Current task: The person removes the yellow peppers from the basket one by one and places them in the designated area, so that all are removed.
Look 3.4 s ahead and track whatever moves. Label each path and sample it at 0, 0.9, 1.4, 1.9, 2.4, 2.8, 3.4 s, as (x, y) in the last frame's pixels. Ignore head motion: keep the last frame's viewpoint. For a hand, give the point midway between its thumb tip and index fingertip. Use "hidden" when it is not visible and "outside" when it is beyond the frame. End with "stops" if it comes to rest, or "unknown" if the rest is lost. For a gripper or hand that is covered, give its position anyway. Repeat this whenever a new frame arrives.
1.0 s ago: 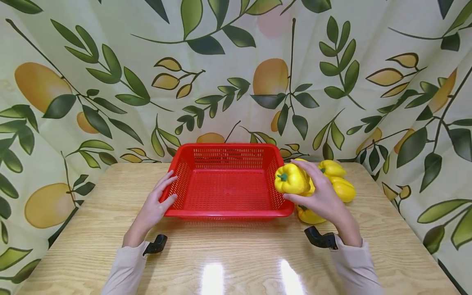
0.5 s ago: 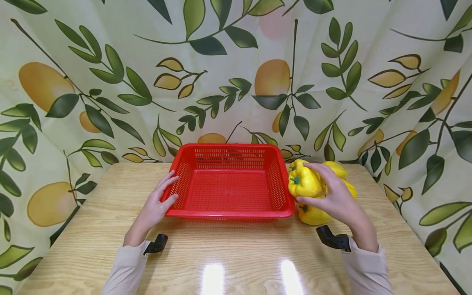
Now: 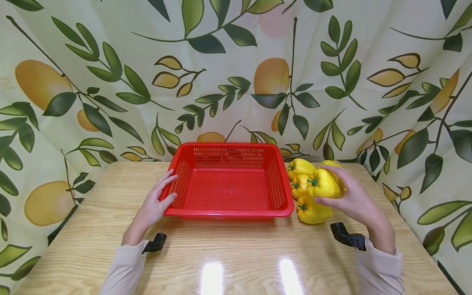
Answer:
yellow bell pepper: (324, 185) (345, 194) (351, 203) (349, 209) stops
right hand: (321, 183) (345, 193) (351, 203) (351, 208) stops

